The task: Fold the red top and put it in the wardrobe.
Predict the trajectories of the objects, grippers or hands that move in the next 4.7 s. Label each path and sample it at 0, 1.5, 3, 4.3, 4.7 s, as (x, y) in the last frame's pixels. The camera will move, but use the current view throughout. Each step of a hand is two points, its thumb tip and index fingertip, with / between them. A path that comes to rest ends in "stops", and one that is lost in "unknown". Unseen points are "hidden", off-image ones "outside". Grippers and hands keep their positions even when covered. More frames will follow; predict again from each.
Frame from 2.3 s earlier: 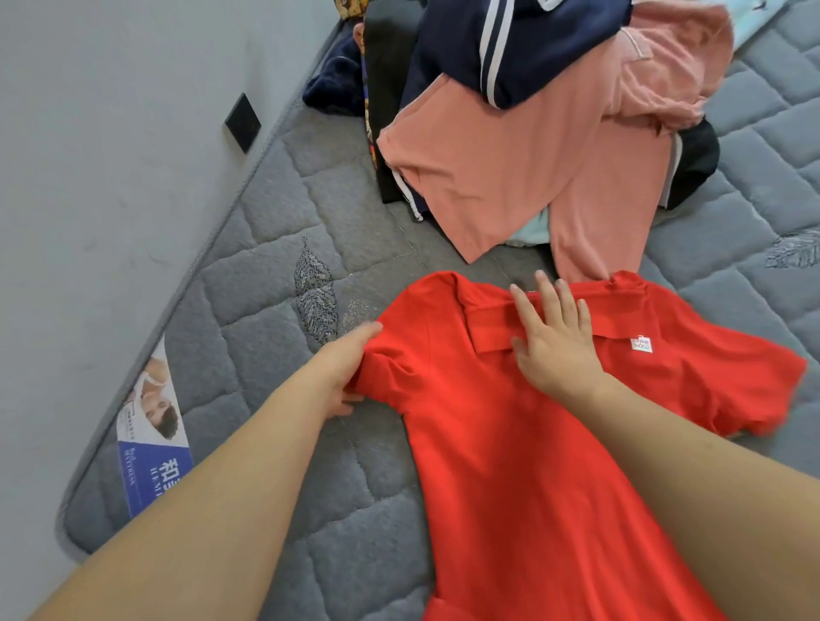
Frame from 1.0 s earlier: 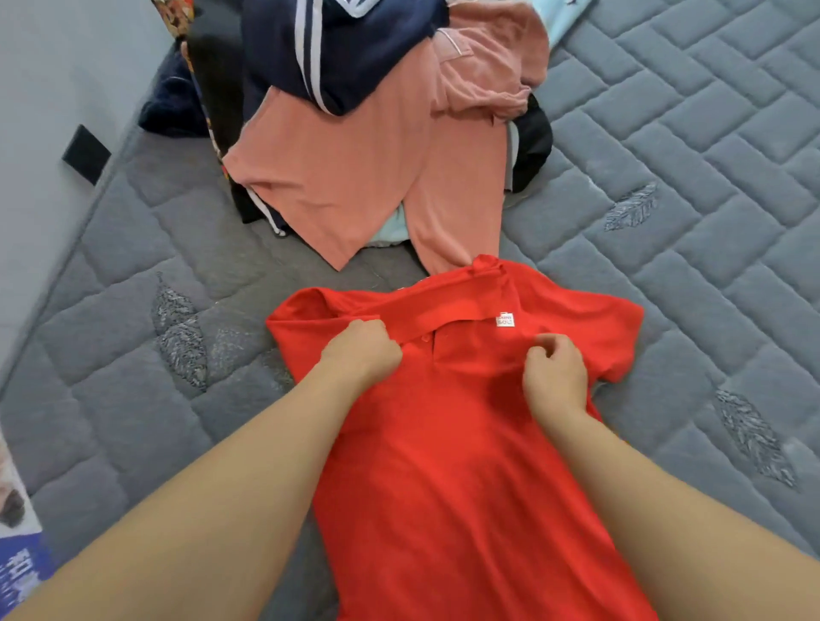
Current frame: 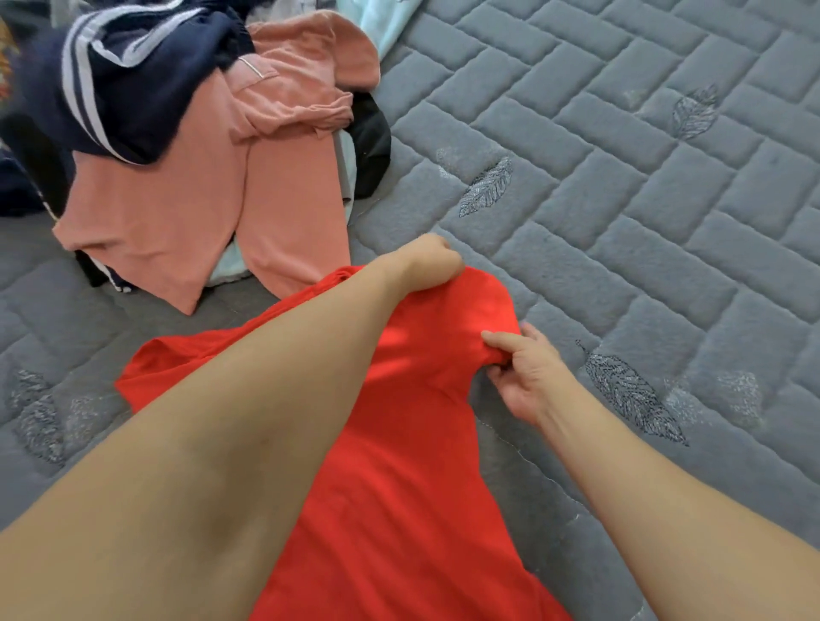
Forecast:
red polo top: (397, 429) (292, 474) (279, 391) (283, 399) (288, 414)
left hand: (444, 271)/(451, 279) (338, 582)/(328, 593) (186, 441)/(126, 432) (197, 550)/(193, 544) (113, 596)/(128, 594)
right hand: (477, 341)/(500, 322) (437, 474)/(437, 424) (287, 434)/(296, 383) unknown

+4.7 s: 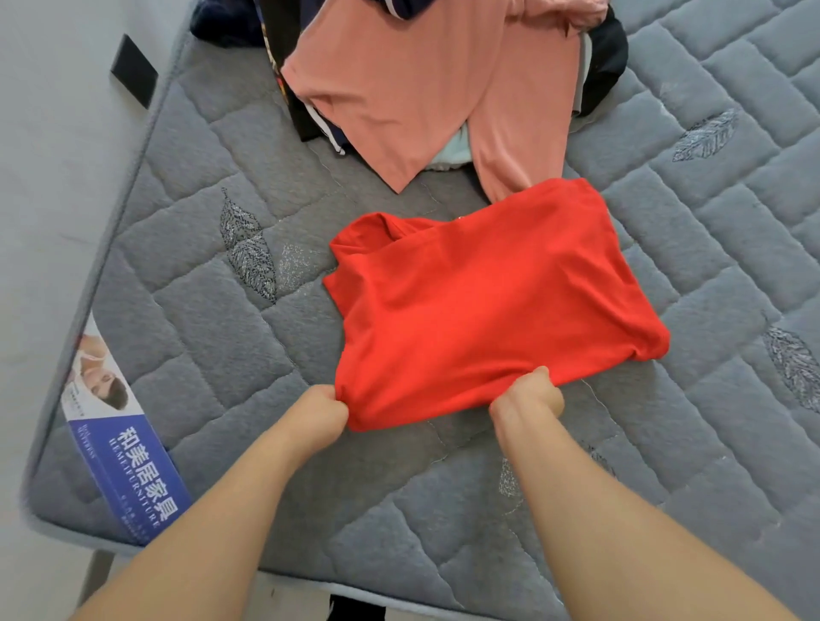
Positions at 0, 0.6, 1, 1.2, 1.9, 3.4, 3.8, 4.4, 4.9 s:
red polo top: (493, 307) (493, 297) (487, 308) (475, 316) (428, 340) (505, 331) (496, 338) (662, 338) hidden
left hand: (337, 418)/(351, 420) (352, 226)/(349, 228) (375, 246)/(366, 242) (345, 239)/(339, 241) (284, 251)/(278, 250) (542, 255)/(543, 237) (529, 260)/(519, 242) (657, 251)/(625, 246) unknown
right hand: (529, 366)/(521, 372) (405, 366)/(404, 376) (359, 393)/(339, 409) (345, 399)/(303, 432) (287, 458)/(258, 470) (567, 359)/(572, 374) (542, 359)/(530, 386) (793, 364)/(779, 372) unknown

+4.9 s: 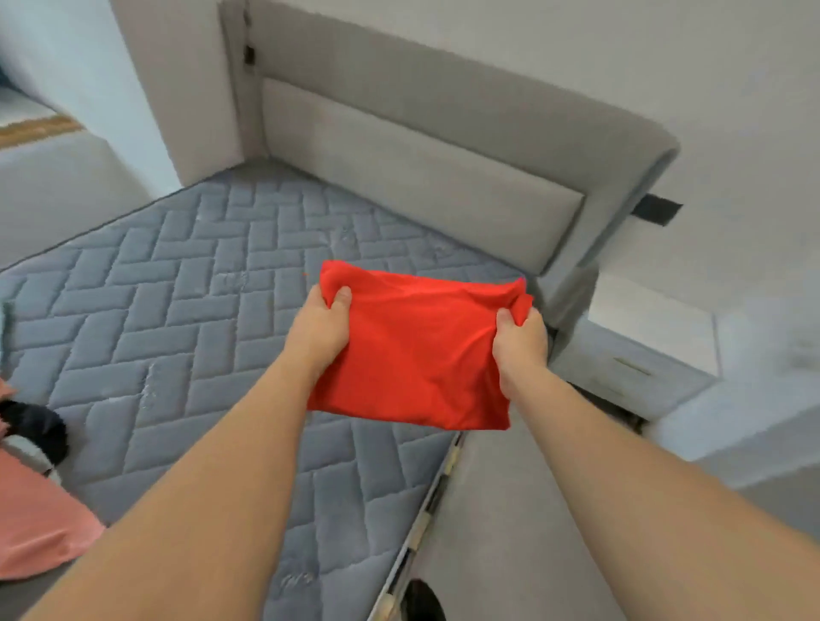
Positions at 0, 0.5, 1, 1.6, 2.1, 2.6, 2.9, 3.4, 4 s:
red polo top: (416, 348) outside outside hidden hidden hidden hidden hidden hidden
left hand: (343, 286)/(342, 290) outside outside unknown
right hand: (505, 307)/(508, 306) outside unknown

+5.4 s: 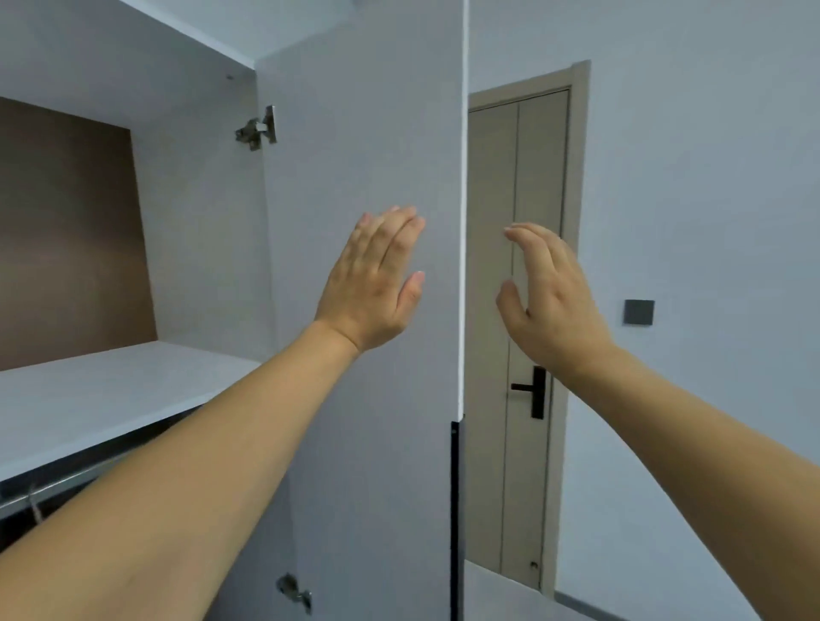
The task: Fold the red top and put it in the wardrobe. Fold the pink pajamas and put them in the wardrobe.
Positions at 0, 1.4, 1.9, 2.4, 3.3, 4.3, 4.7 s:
left hand: (415, 275)/(414, 225) outside outside outside outside outside outside
right hand: (511, 285)/(511, 238) outside outside outside outside outside outside

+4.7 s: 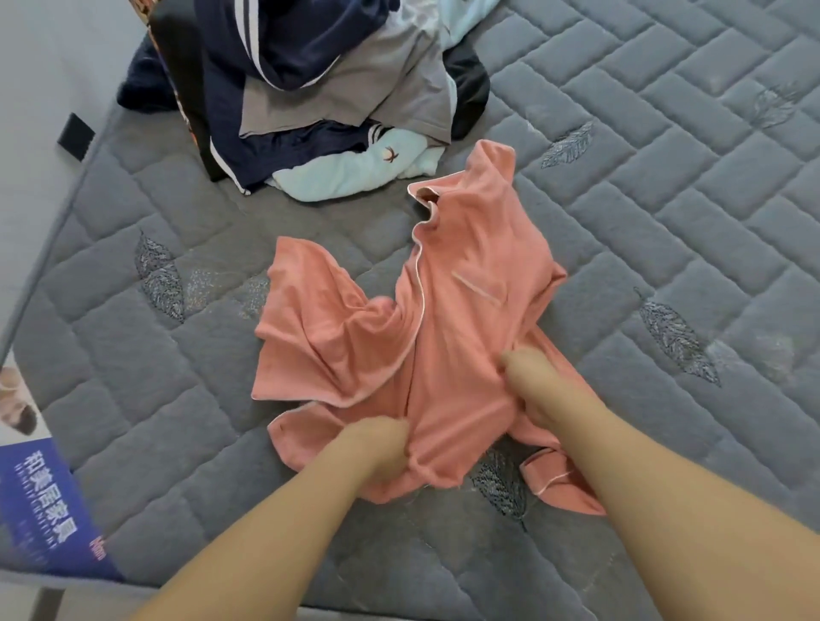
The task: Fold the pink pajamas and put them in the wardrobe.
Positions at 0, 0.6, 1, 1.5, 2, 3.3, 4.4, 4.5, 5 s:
pink pajama shirt: (429, 346) (468, 431) (502, 437) (552, 396) (532, 416) (520, 398) (514, 387) (517, 387) (526, 365)
left hand: (410, 459)/(403, 450) (454, 375)/(450, 367) (535, 332)/(544, 340) (691, 219)/(687, 222) (556, 353)/(570, 315) (456, 326)/(455, 323) (600, 281)/(591, 265) (621, 269)/(596, 265) (624, 161)/(630, 167)
right hand: (499, 363)/(490, 362) (542, 335)/(553, 317) (656, 381)/(670, 364) (778, 361)/(781, 338) (680, 376)/(708, 377) (535, 278)/(535, 283) (665, 380)/(675, 381) (668, 373)/(678, 373) (736, 389)/(755, 397)

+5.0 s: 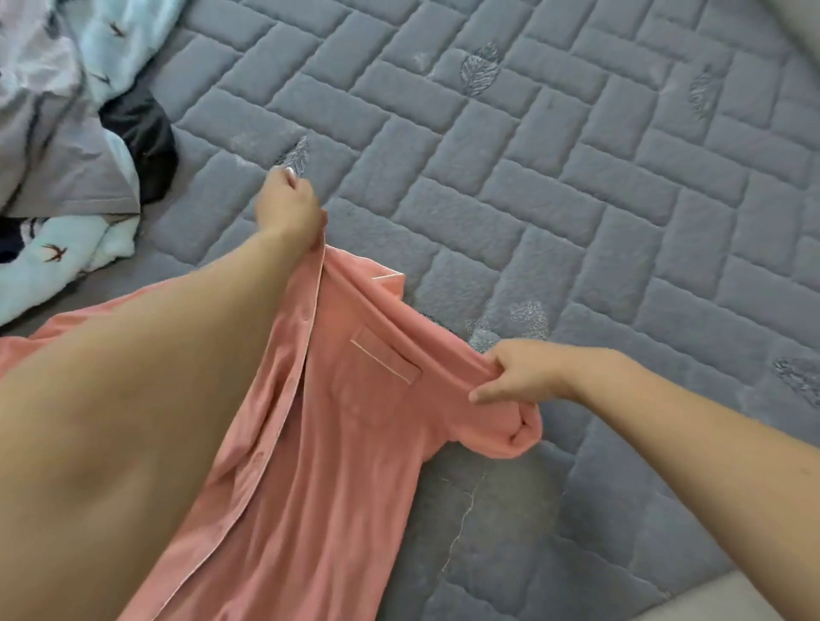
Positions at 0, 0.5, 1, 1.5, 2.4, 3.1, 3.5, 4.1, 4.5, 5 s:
pink pajama shirt: (314, 423) (333, 420) (334, 381) (347, 360) (408, 347) (447, 342) (393, 329) (316, 402) (301, 421) (278, 450)
left hand: (295, 190)/(305, 194) (392, 303)/(381, 303) (474, 345)/(481, 305) (517, 319)/(519, 311) (583, 348)/(557, 302) (589, 335)/(554, 294) (586, 330)/(559, 293) (385, 457)/(376, 404) (154, 535)/(110, 494) (66, 533)/(55, 543)
right hand: (466, 399)/(489, 397) (475, 426)/(468, 407) (665, 337)/(637, 306) (621, 359)/(641, 349) (748, 410)/(734, 375) (802, 409)/(801, 393) (609, 388)/(645, 364) (518, 440)/(563, 413) (344, 571)/(389, 555) outside

